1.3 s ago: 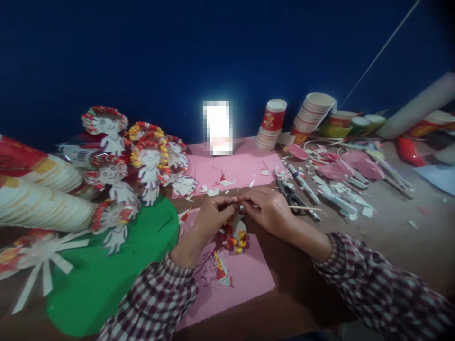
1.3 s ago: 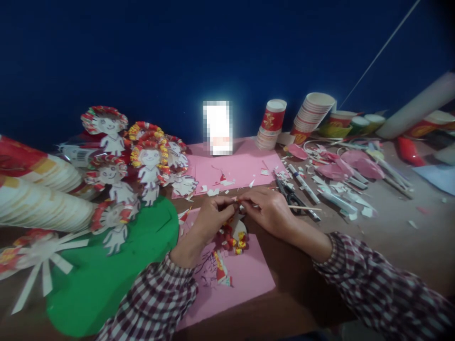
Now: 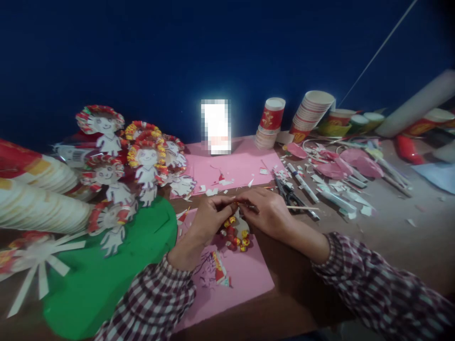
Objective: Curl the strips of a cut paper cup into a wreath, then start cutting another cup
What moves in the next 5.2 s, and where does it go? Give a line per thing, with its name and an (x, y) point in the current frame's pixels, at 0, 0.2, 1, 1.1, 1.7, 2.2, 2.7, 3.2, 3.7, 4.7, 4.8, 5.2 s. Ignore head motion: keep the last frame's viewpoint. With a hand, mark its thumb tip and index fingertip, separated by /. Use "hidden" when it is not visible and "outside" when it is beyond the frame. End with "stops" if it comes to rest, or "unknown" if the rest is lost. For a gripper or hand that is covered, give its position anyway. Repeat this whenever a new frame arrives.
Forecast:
red and yellow curled paper cup wreath: (237, 232) (237, 231) (233, 233) (233, 234) (234, 231) (236, 229) (236, 228) (237, 223) stops

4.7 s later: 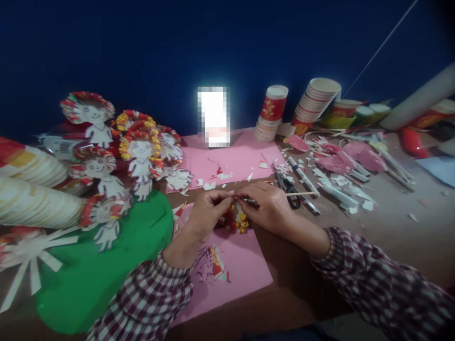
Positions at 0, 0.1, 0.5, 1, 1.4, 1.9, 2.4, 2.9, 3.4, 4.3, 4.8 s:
red and yellow curled paper cup wreath: (235, 217) (235, 217) (236, 216) (236, 213) (235, 215) (234, 216) (234, 214) (231, 213) (225, 203) (225, 201) (224, 206)
thin wooden stick: (288, 194) (288, 194) (290, 198) (290, 198) (290, 198) (289, 197) (290, 196) (290, 193) (252, 177) (238, 178) (240, 181)
left hand: (238, 198)/(237, 196) (237, 198)/(237, 196) (236, 195)/(238, 197) (238, 200)/(241, 196) (234, 194)/(236, 206) (237, 196)/(237, 199) (236, 200)/(237, 195) (234, 198)/(232, 188) (224, 187)/(217, 179) stops
right hand: (241, 200)/(237, 197) (241, 200)/(236, 198) (242, 197)/(238, 199) (242, 196)/(239, 197) (241, 197)/(238, 198) (241, 198)/(237, 199) (242, 199)/(238, 200) (242, 200)/(235, 193) (245, 205)/(233, 198) (250, 191)/(239, 180) (250, 185)/(246, 182)

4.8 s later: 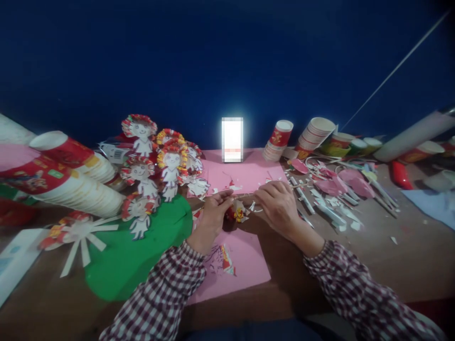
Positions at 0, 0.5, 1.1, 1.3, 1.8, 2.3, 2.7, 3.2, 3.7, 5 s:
red and yellow curled paper cup wreath: (236, 212) (237, 212) (236, 211) (236, 209) (243, 208) (239, 211) (242, 204) (241, 199) (244, 201) (246, 202)
left hand: (237, 198)/(232, 191) (237, 198)/(233, 191) (237, 197)/(232, 191) (237, 197)/(233, 190) (244, 197)/(243, 190) (242, 198)/(245, 192) (238, 190)/(237, 184) (243, 204)/(234, 189) stops
right hand: (258, 198)/(255, 195) (263, 197)/(260, 196) (302, 183)/(299, 182) (303, 183)/(299, 181) (247, 209)/(241, 194) (242, 213)/(237, 194) (247, 203)/(245, 191) (247, 202)/(247, 194) (249, 200)/(252, 195) (245, 201)/(248, 197)

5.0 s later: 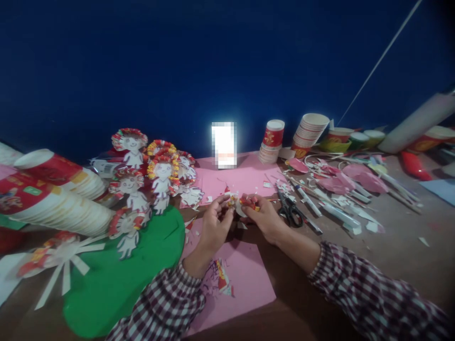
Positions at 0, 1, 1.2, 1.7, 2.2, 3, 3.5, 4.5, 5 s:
red and yellow curled paper cup wreath: (241, 207) (242, 207) (242, 208) (242, 208) (240, 209) (238, 212) stops
left hand: (234, 208)/(230, 196) (232, 206)/(229, 191) (234, 205)/(235, 198) (237, 209)/(236, 202) (241, 212)/(232, 198) (235, 210)/(228, 195) (240, 212)/(238, 203) (238, 210)/(236, 205) (233, 205)/(232, 203)
right hand: (239, 206)/(244, 202) (240, 206)/(243, 202) (240, 206)/(244, 202) (241, 204)/(245, 202) (240, 211)/(242, 206) (240, 209)/(242, 191) (240, 206)/(238, 199) (239, 206)/(236, 203) (238, 209)/(238, 194)

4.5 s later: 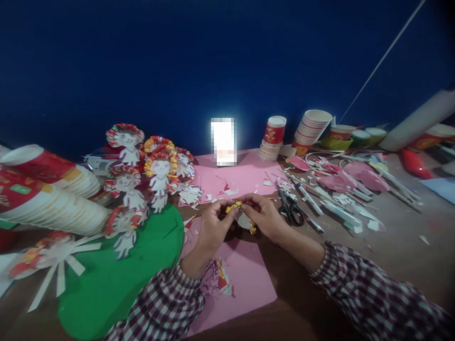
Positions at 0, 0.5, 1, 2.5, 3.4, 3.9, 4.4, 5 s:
right hand: (240, 205)/(237, 201) (239, 208)/(239, 193) (242, 214)/(239, 194) (241, 210)/(241, 191) (240, 210)/(236, 201) (239, 208)/(237, 202) (239, 209)/(235, 203) (241, 216)/(238, 195)

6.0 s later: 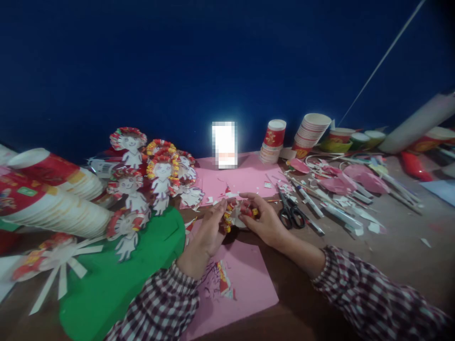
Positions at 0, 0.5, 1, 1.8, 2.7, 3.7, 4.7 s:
left hand: (227, 200)/(237, 200) (236, 207)/(234, 200) (242, 215)/(236, 200) (241, 215)/(240, 208) (239, 212)/(240, 205) (234, 207)/(234, 202) (229, 203)/(235, 199)
right hand: (242, 216)/(240, 196) (241, 217)/(238, 198) (242, 221)/(238, 202) (244, 210)/(240, 205) (245, 209)/(243, 205) (242, 209)/(241, 198) (242, 216)/(241, 197)

